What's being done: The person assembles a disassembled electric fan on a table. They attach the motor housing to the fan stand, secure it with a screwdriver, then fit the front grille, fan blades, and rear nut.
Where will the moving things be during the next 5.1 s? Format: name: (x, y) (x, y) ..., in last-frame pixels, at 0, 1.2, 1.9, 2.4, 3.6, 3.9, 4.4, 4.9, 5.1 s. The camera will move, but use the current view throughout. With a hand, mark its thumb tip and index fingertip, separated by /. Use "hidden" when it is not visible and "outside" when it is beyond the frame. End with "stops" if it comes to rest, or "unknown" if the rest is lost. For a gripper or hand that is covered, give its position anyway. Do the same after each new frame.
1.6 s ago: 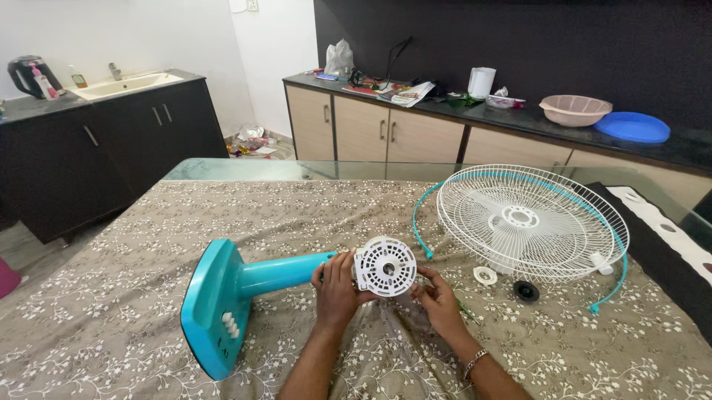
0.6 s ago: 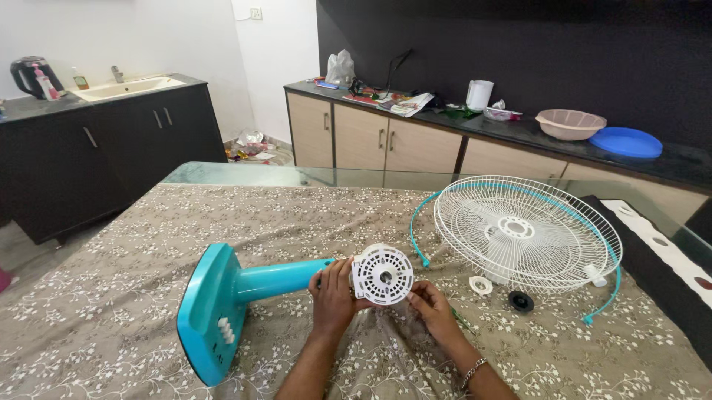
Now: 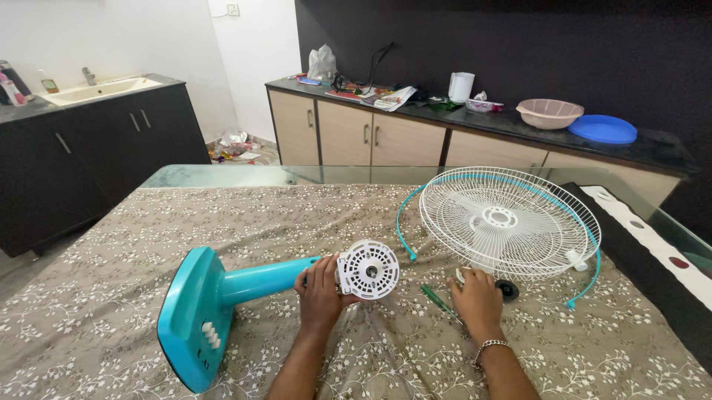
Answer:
teal fan stand with white motor housing: (264, 281) (260, 282) (258, 281) (251, 285) (201, 322) (197, 319) (196, 312) stops
white plastic lock nut: (462, 274) (438, 270) (438, 288) (438, 288) (438, 288) (438, 288) (438, 288) hidden hidden
white wire rear fan grille: (500, 217) (500, 217) (500, 217) (496, 218) (367, 251) (361, 254) stops
left hand: (364, 299)/(334, 257) (365, 302)/(334, 256) (364, 302)/(334, 253) (353, 287)/(339, 242) (350, 282)/(338, 245) (348, 279)/(337, 245) (345, 273)/(335, 242) (342, 268)/(335, 241) (341, 266)/(335, 240)
right hand: (451, 279)/(462, 271) (437, 270)/(438, 265) (471, 271)/(488, 242) (491, 270)/(477, 254) (431, 389)/(432, 381) (412, 374)/(412, 369) (407, 387)/(399, 343) (369, 282)/(374, 237) (363, 259)/(351, 245)

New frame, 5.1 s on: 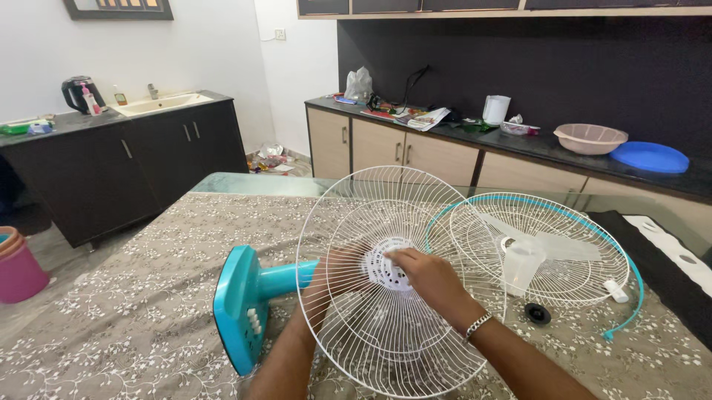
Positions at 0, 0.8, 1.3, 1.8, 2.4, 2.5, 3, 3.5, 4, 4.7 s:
left hand: (374, 275)/(368, 250) (327, 328)/(308, 323) (310, 322)/(289, 293) (304, 296)/(291, 270) (300, 279)/(291, 261) (299, 276)/(288, 255) (313, 278)/(293, 244) (402, 265)/(401, 248) (400, 268)/(399, 261) (401, 265)/(402, 254)
right hand: (396, 270)/(384, 255) (389, 256)/(393, 250) (392, 262)/(395, 257) (393, 262)/(393, 256) (397, 258)/(390, 251) (396, 258)/(390, 252) (396, 262)/(392, 253) (400, 257)/(405, 253) (489, 252)/(493, 249) (487, 275)/(485, 265)

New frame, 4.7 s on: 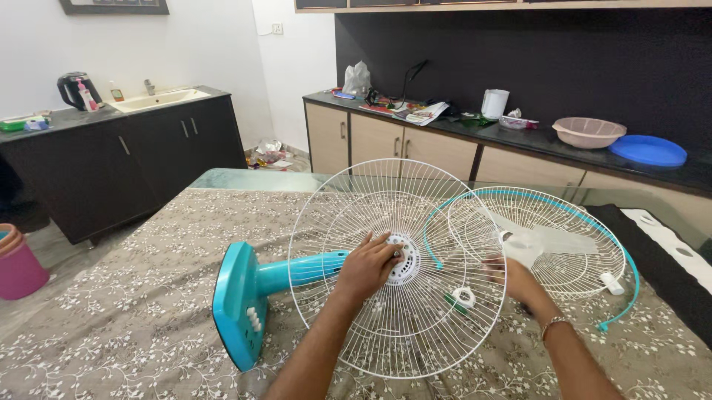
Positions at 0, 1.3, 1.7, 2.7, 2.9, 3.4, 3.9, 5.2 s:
white plastic lock nut: (464, 297) (470, 225) (393, 253) stops
left hand: (399, 258)/(401, 248) (405, 265)/(396, 249) (403, 270)/(388, 229) (403, 285)/(389, 226) (404, 284)/(387, 229) stops
right hand: (485, 268)/(483, 258) (469, 248)/(473, 217) (398, 272)/(396, 245) (392, 275)/(397, 244) (394, 278)/(408, 250) (386, 271)/(397, 245) (379, 264)/(393, 239) (394, 272)/(410, 255)

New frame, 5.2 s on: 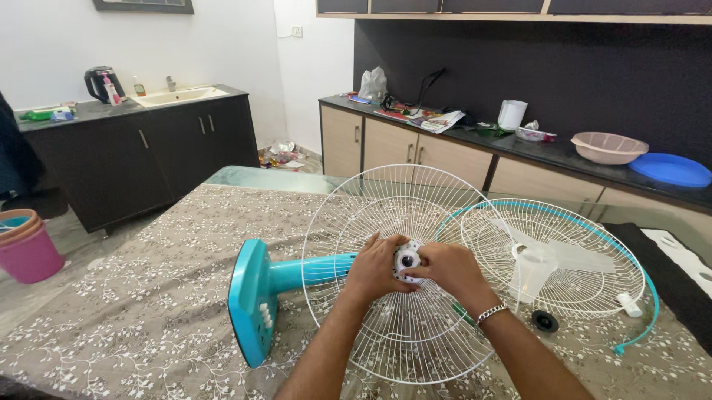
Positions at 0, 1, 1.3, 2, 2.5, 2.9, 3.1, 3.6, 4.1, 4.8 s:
right hand: (406, 277)/(423, 262) (410, 277)/(424, 261) (411, 273)/(426, 266) (412, 274)/(418, 252) (403, 276)/(408, 251) (401, 278)/(414, 250) (404, 281)/(421, 252) (408, 276)/(406, 250) (406, 283)/(416, 253) (404, 279)/(415, 251)

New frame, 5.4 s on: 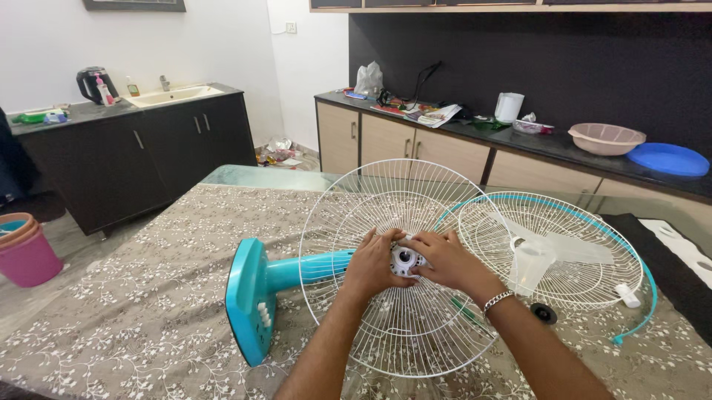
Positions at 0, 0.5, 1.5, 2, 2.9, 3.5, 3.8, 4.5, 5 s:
right hand: (411, 275)/(405, 248) (401, 277)/(413, 254) (413, 274)/(402, 247) (397, 270)/(411, 247) (412, 273)/(416, 246) (402, 271)/(417, 254) (417, 272)/(411, 244) (393, 266)/(416, 258) (419, 271)/(407, 241)

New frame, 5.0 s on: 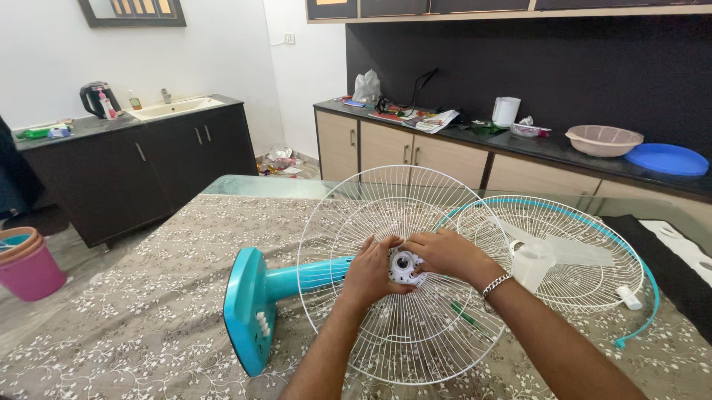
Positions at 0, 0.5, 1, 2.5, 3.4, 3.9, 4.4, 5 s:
left hand: (416, 295)/(393, 237) (415, 292)/(393, 235) (414, 294)/(393, 237) (410, 295)/(402, 253) (404, 288)/(404, 258) (392, 282)/(413, 258) (416, 284)/(398, 255) (410, 288)/(414, 260)
right hand: (418, 278)/(406, 248) (406, 280)/(408, 247) (394, 272)/(407, 248) (406, 285)/(420, 267) (411, 277)/(406, 268) stops

